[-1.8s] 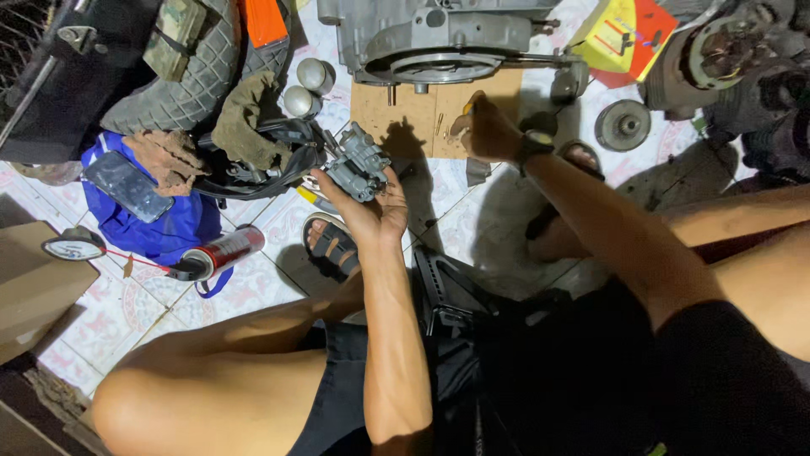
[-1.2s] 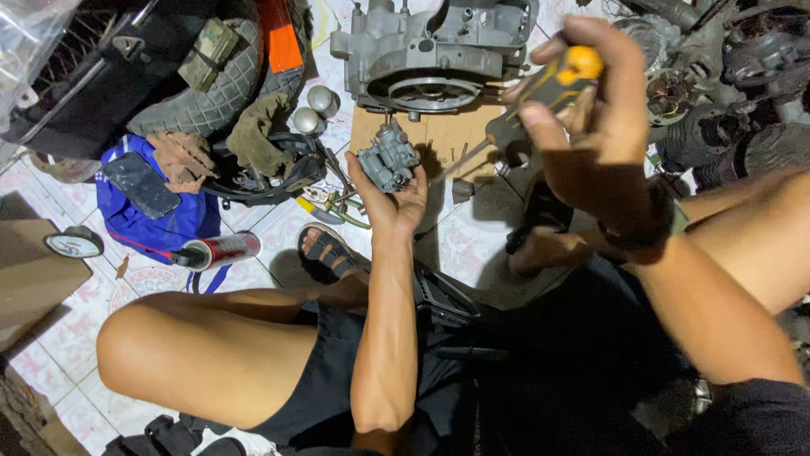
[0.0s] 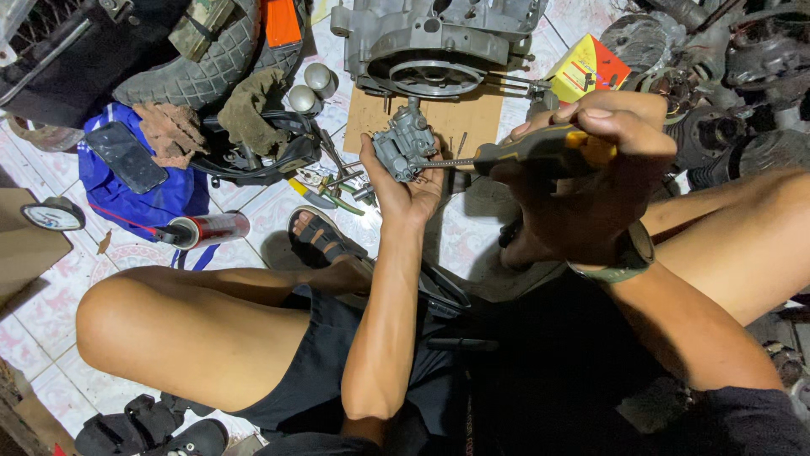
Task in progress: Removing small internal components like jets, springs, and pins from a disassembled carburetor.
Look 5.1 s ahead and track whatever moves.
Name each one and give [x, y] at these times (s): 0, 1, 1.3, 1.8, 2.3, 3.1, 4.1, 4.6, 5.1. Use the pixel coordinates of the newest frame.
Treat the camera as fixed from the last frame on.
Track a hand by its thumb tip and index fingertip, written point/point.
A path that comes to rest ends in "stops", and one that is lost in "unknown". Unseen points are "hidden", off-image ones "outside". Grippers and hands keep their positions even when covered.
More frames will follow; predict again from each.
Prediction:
gray metal carburetor: [404, 143] [402, 143] [408, 150] [413, 152] [419, 152] [417, 150] [424, 138] stops
gray and orange screwdriver: [519, 156] [508, 178] [486, 187] [488, 201] [482, 200] [480, 163] [493, 154] [497, 149] [491, 158]
left hand: [366, 142]/[414, 132] [361, 146]/[403, 134] [366, 154]/[410, 131] [372, 159]/[410, 140] [380, 158]/[420, 139] [379, 154]/[426, 141] [389, 143]/[406, 139] [406, 143]/[421, 127] [410, 145]/[427, 131]
right hand: [503, 175]/[597, 133] [510, 199]/[570, 170] [538, 212]/[549, 212] [582, 258]/[544, 257] [547, 257]/[533, 271] [502, 179]/[499, 144] [514, 168]/[518, 148] [526, 171]/[544, 133] [506, 184]/[529, 163]

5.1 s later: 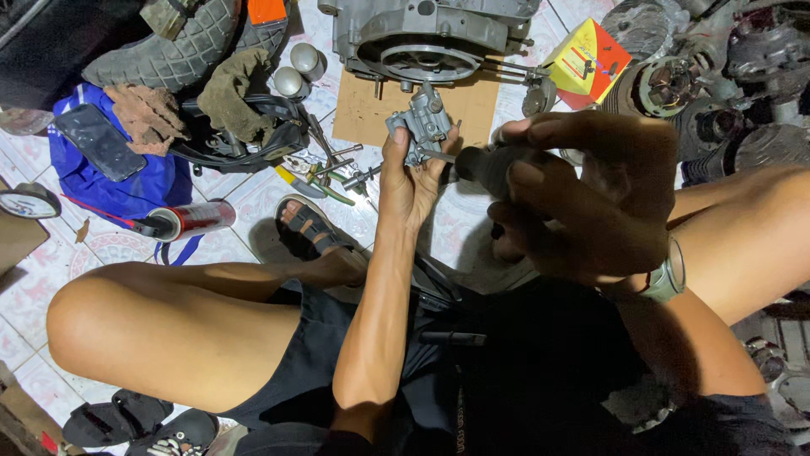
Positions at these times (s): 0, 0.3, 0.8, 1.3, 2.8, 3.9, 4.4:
gray metal carburetor: [419, 127] [423, 126] [429, 126] [431, 128] [433, 143] [430, 145] [434, 129]
gray and orange screwdriver: [491, 167] [495, 168] [494, 167] [487, 155] [469, 100] [469, 109] [488, 117]
left hand: [403, 138]/[421, 123] [420, 143]/[422, 124] [423, 145]/[429, 130] [425, 143]/[432, 126] [431, 145]/[440, 142] [427, 144]/[435, 141] [428, 140]/[444, 129]
right hand: [506, 195]/[532, 175] [496, 197]/[523, 173] [490, 201]/[540, 159] [531, 189]/[525, 142] [442, 135]/[460, 110] [478, 130]/[478, 150] [435, 148]/[473, 143]

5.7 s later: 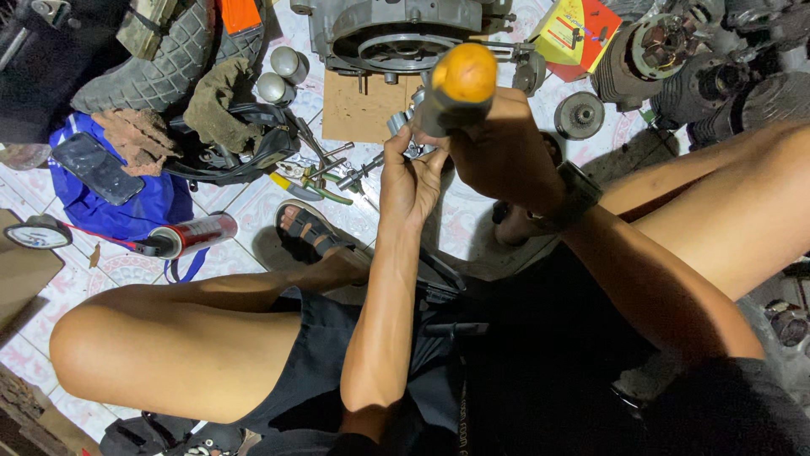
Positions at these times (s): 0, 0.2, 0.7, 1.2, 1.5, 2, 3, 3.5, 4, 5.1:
gray metal carburetor: [409, 122] [408, 129] [411, 119] [405, 132] [410, 122] [412, 138] [413, 123] [418, 121] stops
gray and orange screwdriver: [449, 98] [442, 98] [456, 97] [443, 85] [453, 97] [442, 80] [468, 89] [501, 48] [392, 123] [385, 140]
left hand: [409, 132]/[422, 118] [410, 136]/[418, 122] [408, 133]/[417, 126] [408, 139]/[410, 132] [408, 132]/[418, 125] [411, 135]/[417, 132] [406, 136]/[415, 131] [404, 132]/[414, 125] [408, 135]/[418, 134] [423, 133]/[426, 124]
right hand: [463, 128]/[457, 140] [437, 131]/[417, 131] [418, 131]/[446, 142] [418, 136]/[407, 119] [412, 145]/[438, 120] [435, 134]/[412, 127] [423, 132]/[424, 124] [467, 107]/[441, 97] [430, 149]/[437, 138] [441, 152]/[451, 152]

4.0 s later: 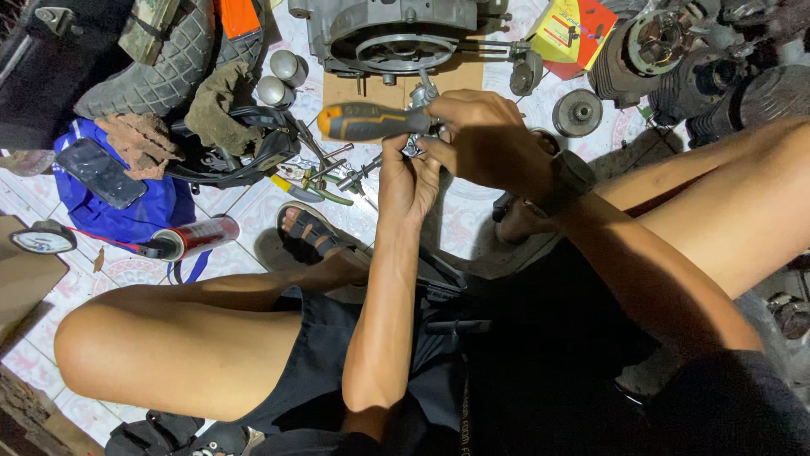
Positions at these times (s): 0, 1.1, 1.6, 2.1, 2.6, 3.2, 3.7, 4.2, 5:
gray and orange screwdriver: [390, 122] [384, 139] [385, 143] [386, 141] [386, 137] [386, 134] [387, 138] stops
left hand: [407, 134]/[417, 134] [421, 132]/[425, 123] stops
right hand: [428, 147]/[434, 136] [439, 149]/[449, 150] [438, 149]/[451, 152] [439, 150]/[451, 148] [441, 150]/[451, 150] [431, 144]/[444, 131] [437, 148]/[439, 131] [441, 144]/[449, 137] [437, 146]/[442, 132]

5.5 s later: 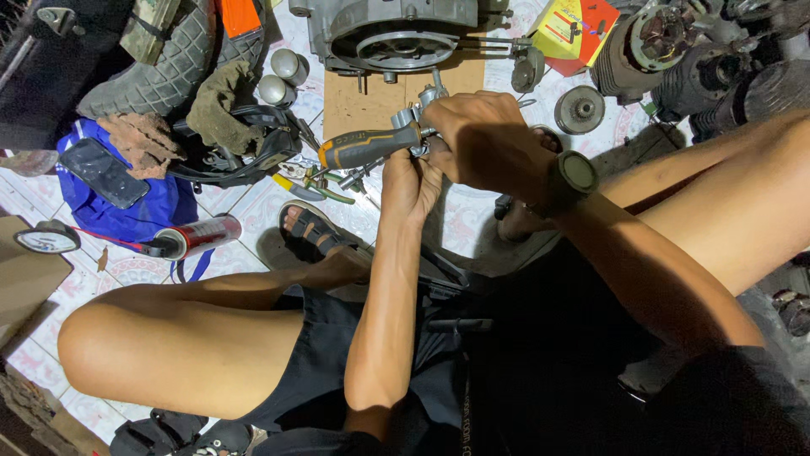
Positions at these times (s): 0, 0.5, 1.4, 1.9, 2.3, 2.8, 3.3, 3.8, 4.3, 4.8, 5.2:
right hand: [440, 145]/[449, 145] [436, 146]/[442, 140] [438, 152]/[449, 134] [438, 146]/[442, 129] [441, 145]/[445, 129] stops

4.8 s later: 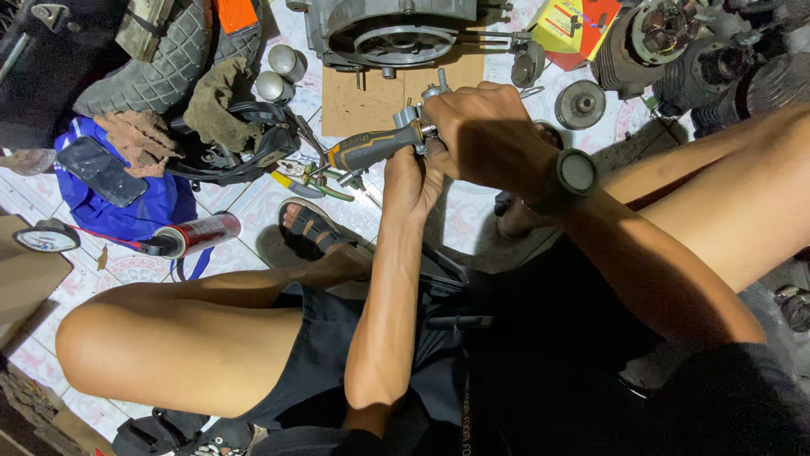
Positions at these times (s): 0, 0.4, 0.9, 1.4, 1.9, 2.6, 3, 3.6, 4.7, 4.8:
gray metal carburetor: [419, 113] [419, 113] [419, 114] [419, 114] [419, 115] [420, 116] [420, 115] [418, 116] [405, 130] [390, 127]
gray and orange screwdriver: [390, 142] [390, 142] [390, 144] [390, 143] [391, 140] [392, 143] [391, 143] [392, 141] [409, 95] [411, 89]
left hand: [423, 133]/[420, 128] [422, 133]/[420, 127] [423, 132]/[421, 127] [421, 131]/[423, 126] [425, 141]/[421, 128] [425, 136]/[427, 129] [422, 135]/[423, 131] [419, 130]/[422, 127] [399, 129]/[407, 125] [381, 132]/[389, 130]
right hand: [436, 144]/[445, 129] [436, 147]/[447, 130] [440, 152]/[447, 132] [438, 148]/[448, 132] [434, 148]/[445, 130] [441, 141]/[450, 136] [438, 141]/[449, 134] [440, 142]/[448, 133] [444, 121]/[445, 97] [439, 117]/[442, 101]

